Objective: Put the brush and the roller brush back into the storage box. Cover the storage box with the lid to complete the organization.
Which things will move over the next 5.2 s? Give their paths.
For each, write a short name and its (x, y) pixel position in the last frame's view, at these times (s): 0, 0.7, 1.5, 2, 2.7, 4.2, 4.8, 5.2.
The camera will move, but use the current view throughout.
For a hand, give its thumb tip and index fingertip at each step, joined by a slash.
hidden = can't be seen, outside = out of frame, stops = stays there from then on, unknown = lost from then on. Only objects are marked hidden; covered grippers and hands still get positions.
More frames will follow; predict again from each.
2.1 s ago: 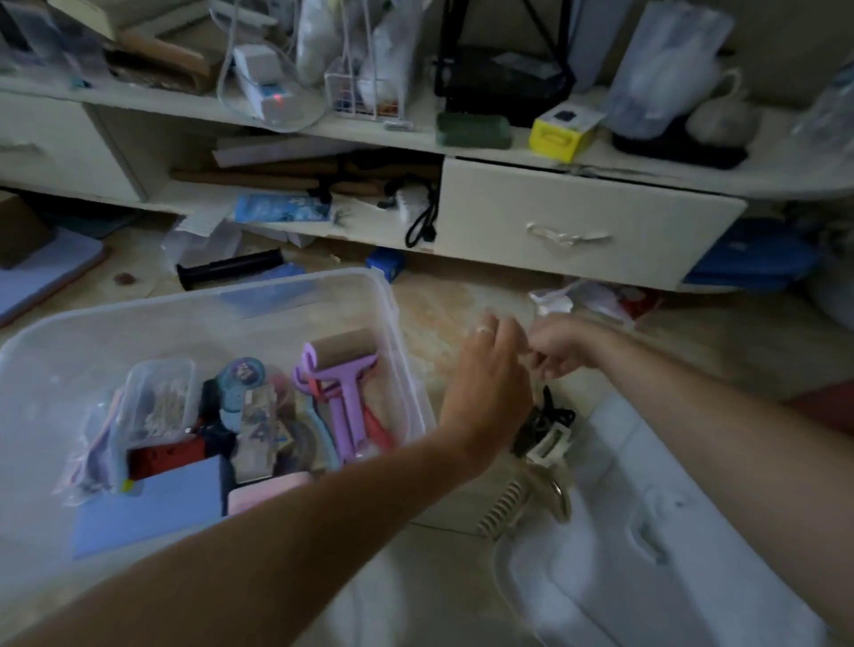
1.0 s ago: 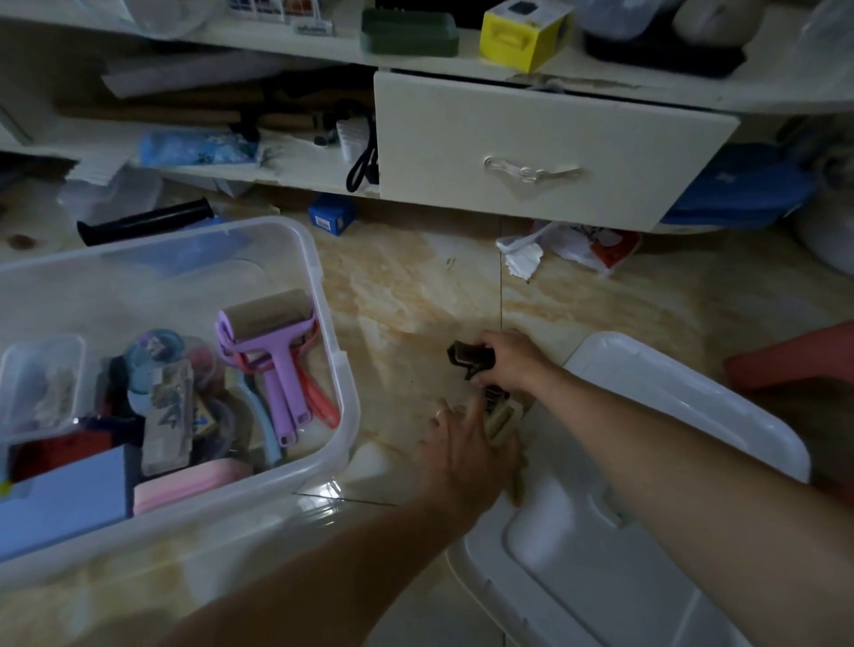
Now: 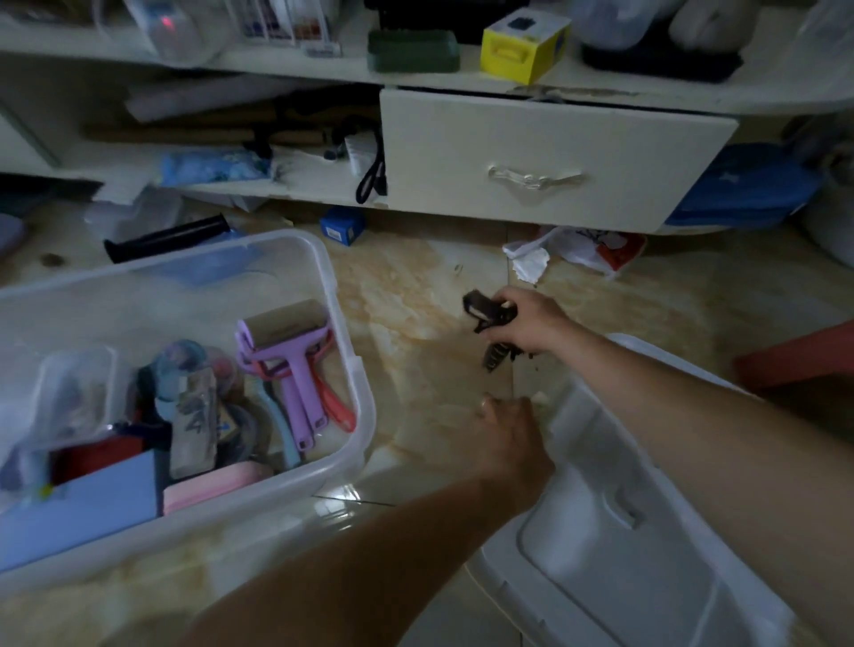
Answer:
black hair claw clips: (492, 324) (119, 212) (266, 406) (290, 424) (293, 434) (307, 410) stops
cream and gold hair claw clips: (447, 405) (273, 385) (264, 409) (261, 419) (267, 396) (282, 398) stops
white storage box lid: (630, 510) (630, 510) (630, 510) (630, 510) (630, 510) (629, 521) (602, 500) (618, 492)
left hand: (536, 459)/(524, 419) (329, 383)/(298, 349) (265, 402)/(270, 401) (290, 439)/(288, 408) (286, 435)/(289, 397) (572, 540)/(569, 512) outside/(678, 571) (575, 627)/(663, 578)
right hand: (480, 335)/(487, 306) (202, 225)/(197, 192) (285, 409)/(298, 381) (300, 414)/(321, 408) (306, 404)/(311, 401) (663, 388)/(657, 403) (678, 391)/(678, 366) (678, 381)/(692, 366)

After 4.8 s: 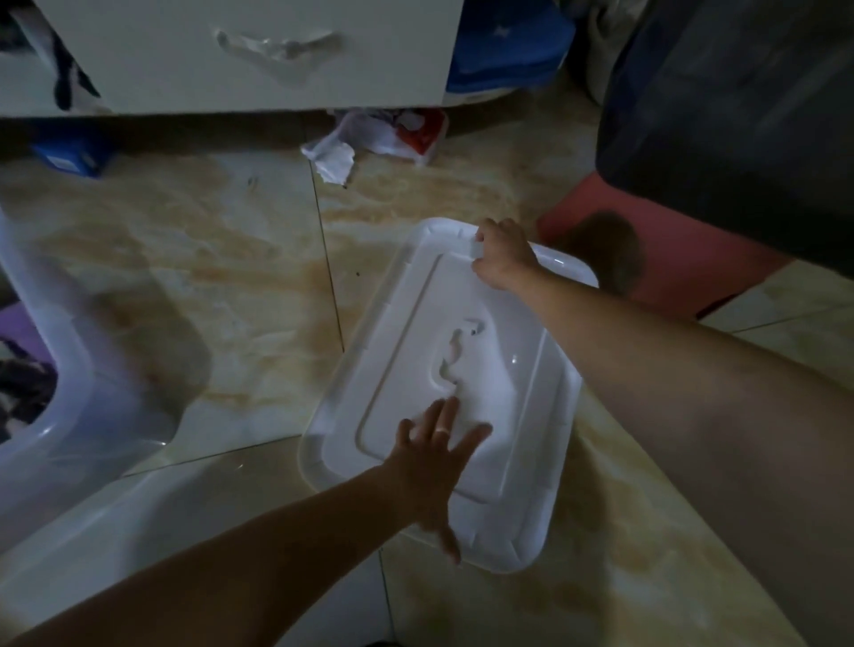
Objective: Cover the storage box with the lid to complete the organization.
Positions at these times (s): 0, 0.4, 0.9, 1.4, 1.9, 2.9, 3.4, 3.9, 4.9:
white storage box lid: (454, 380) (458, 362) (399, 315) (307, 222) (256, 229) (132, 142) outside outside outside
left hand: (457, 548)/(487, 417) (417, 494)/(478, 427) (357, 419)/(377, 362) (274, 370)/(273, 326) (241, 369)/(213, 339) (3, 283)/(12, 257) unknown
right hand: (483, 262)/(482, 239) (485, 253)/(497, 237) (459, 214)/(461, 220) outside/(458, 13) outside/(415, 18) outside/(427, 22) (11, 69)/(85, 119) outside/(32, 219) outside/(52, 218)

